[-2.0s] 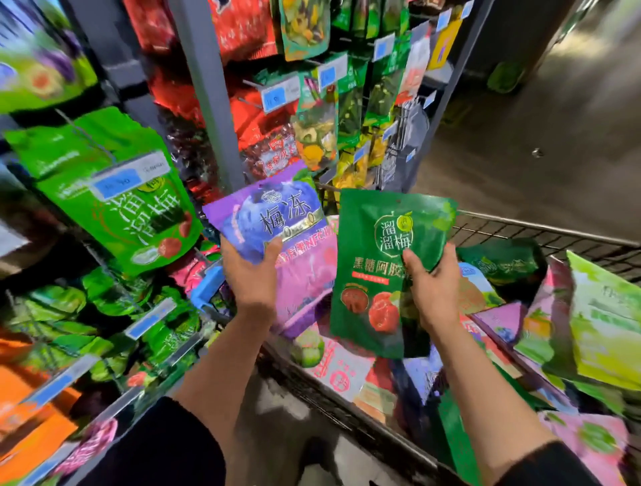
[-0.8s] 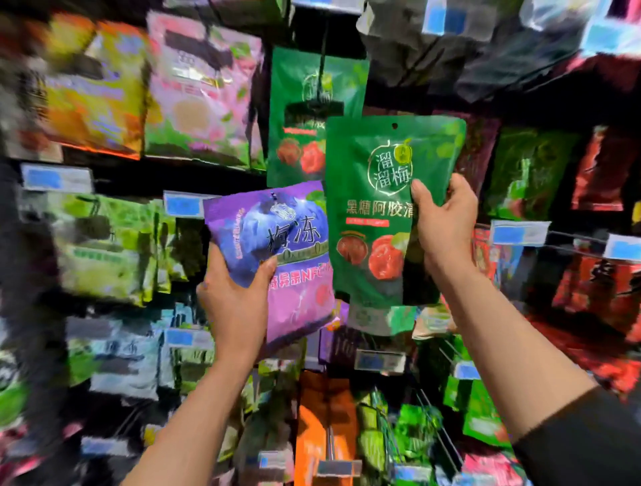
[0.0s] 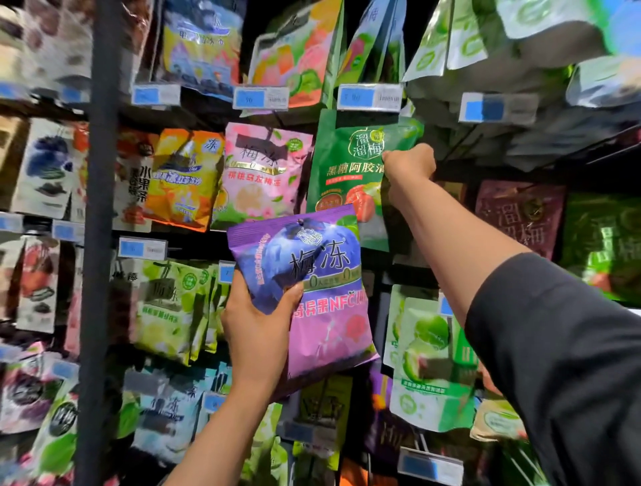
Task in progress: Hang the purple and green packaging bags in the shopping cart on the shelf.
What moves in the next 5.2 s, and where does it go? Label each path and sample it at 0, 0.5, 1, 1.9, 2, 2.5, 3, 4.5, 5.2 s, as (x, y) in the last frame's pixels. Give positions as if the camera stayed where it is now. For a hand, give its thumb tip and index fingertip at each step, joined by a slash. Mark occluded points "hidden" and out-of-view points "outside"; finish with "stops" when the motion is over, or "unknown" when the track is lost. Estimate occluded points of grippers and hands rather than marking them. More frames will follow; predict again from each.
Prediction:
dark green plum pouch: (363, 183) (356, 185) (360, 184) (364, 180) (364, 180) (366, 178) (380, 199) (361, 244) (361, 244)
purple plum jelly bag: (309, 291) (314, 292) (323, 294) (334, 277) (336, 275) (329, 284) (336, 288) (332, 314) (248, 394)
left hand: (306, 281)/(274, 258) (315, 284)/(286, 259) (328, 284)/(298, 257) (335, 267)/(297, 237) (333, 266)/(298, 235) (328, 269)/(292, 238) (332, 272)/(305, 244) (323, 302)/(298, 271) (223, 388)/(181, 345)

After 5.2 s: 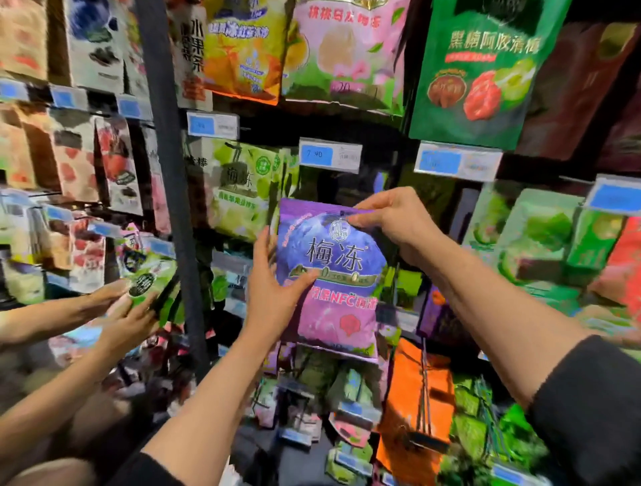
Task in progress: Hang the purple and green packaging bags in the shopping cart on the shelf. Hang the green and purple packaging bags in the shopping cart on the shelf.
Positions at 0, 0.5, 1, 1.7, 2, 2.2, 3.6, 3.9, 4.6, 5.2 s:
purple plum jelly bag: (330, 279) (333, 222) (320, 220) (337, 208) (341, 214) stops
left hand: (323, 269)/(274, 226) (309, 199)/(308, 156) (309, 204)/(308, 164) (309, 215)/(310, 171) (375, 283)/(375, 244) (535, 382)/(528, 335) unknown
right hand: (350, 224)/(350, 219) (337, 187)/(341, 192) (340, 188)/(336, 175) (360, 192)/(369, 187) (429, 265)/(437, 259) (596, 371)/(607, 377) unknown

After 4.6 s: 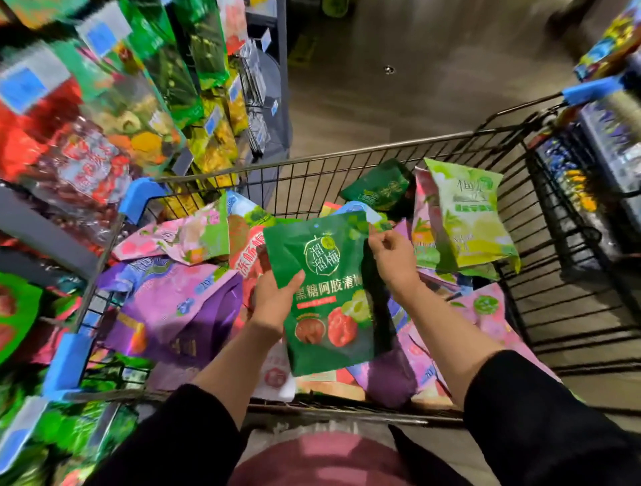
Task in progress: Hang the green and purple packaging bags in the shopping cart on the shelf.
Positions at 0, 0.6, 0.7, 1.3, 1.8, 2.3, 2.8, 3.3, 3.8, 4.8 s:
dark green plum pouch: (324, 291) (288, 312) (289, 313) (272, 270) (125, 403) hidden hidden hidden hidden hidden
purple plum jelly bag: (391, 356) (368, 337) (367, 340) (343, 303) hidden hidden hidden hidden hidden hidden
left hand: (305, 272)/(301, 262) (267, 290)/(265, 288) (262, 290)/(262, 286) (240, 254)/(229, 248) (32, 423)/(32, 434) unknown
right hand: (370, 241)/(372, 248) (364, 304)/(377, 275) (358, 311)/(364, 277) (382, 240)/(390, 255) (241, 235)/(286, 259) unknown

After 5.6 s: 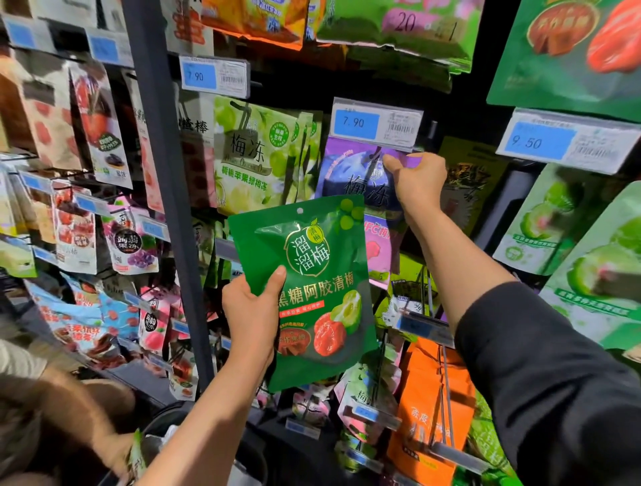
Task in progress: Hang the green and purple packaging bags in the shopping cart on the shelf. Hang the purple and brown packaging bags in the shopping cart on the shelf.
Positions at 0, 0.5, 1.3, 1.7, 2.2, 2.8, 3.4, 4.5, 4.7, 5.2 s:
dark green plum pouch: (309, 289) (344, 301) outside outside outside outside outside hidden hidden hidden
left hand: (282, 268)/(284, 266) (317, 271)/(319, 269) outside outside outside outside outside outside outside outside
right hand: (385, 154)/(392, 175) (396, 189)/(384, 217) outside outside outside outside outside unknown

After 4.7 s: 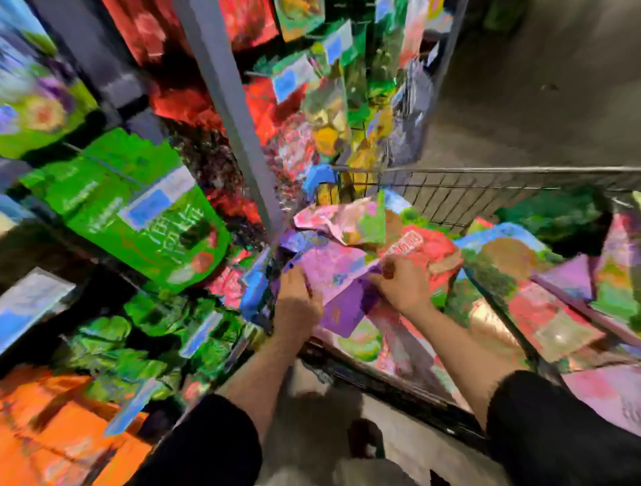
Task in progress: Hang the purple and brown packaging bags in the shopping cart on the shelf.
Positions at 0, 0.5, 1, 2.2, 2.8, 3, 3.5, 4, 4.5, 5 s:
purple plum jelly bag: (325, 265) (315, 260) (327, 276) (338, 265) (378, 281) (382, 291) (271, 331) outside outside outside
blue, brown and red bayberry pouch: (416, 243) (416, 243) (416, 243) (431, 278) (440, 276) (449, 277) (386, 229) (137, 475) (123, 404) (86, 370)
left hand: (318, 299)/(306, 289) (326, 275)/(311, 280) (315, 260)/(304, 274) (315, 253)/(313, 258) (354, 265)/(349, 268) (359, 273)/(355, 277) (255, 335)/(237, 345) outside outside outside
right hand: (366, 279)/(379, 279) (313, 308)/(322, 261) (347, 314)/(343, 314) (458, 270)/(461, 271) (427, 240)/(458, 245) (447, 247)/(466, 254) (432, 204)/(480, 240) (159, 420)/(189, 474) (121, 373)/(140, 374) (93, 339)/(108, 348)

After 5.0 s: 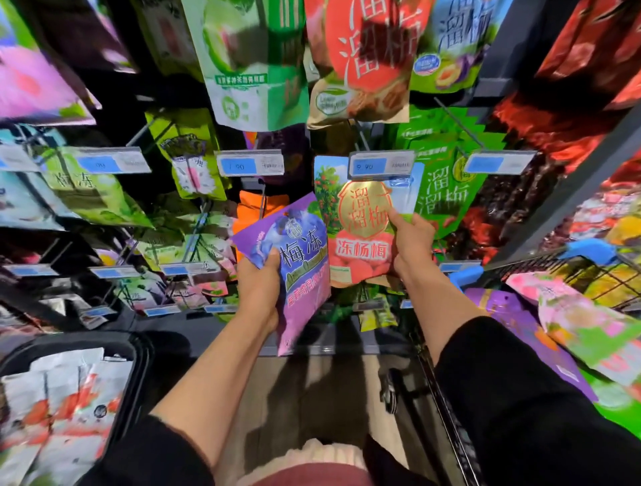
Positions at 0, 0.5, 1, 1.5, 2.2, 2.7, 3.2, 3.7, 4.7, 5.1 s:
purple plum jelly bag: (294, 266) (302, 261) (297, 256) (249, 253) outside outside outside outside outside hidden
blue, brown and red bayberry pouch: (365, 222) (362, 220) (357, 203) (348, 180) stops
left hand: (277, 250)/(280, 246) (281, 247)/(284, 240) (276, 243)/(277, 242) (238, 243)/(234, 248) outside outside outside outside (186, 168)/(184, 137) (474, 331)/(489, 309)
right hand: (387, 210)/(390, 221) (383, 204)/(407, 217) (378, 194)/(378, 199) (288, 199)/(285, 207) outside outside outside outside (231, 111)/(232, 130) (586, 336)/(561, 351)

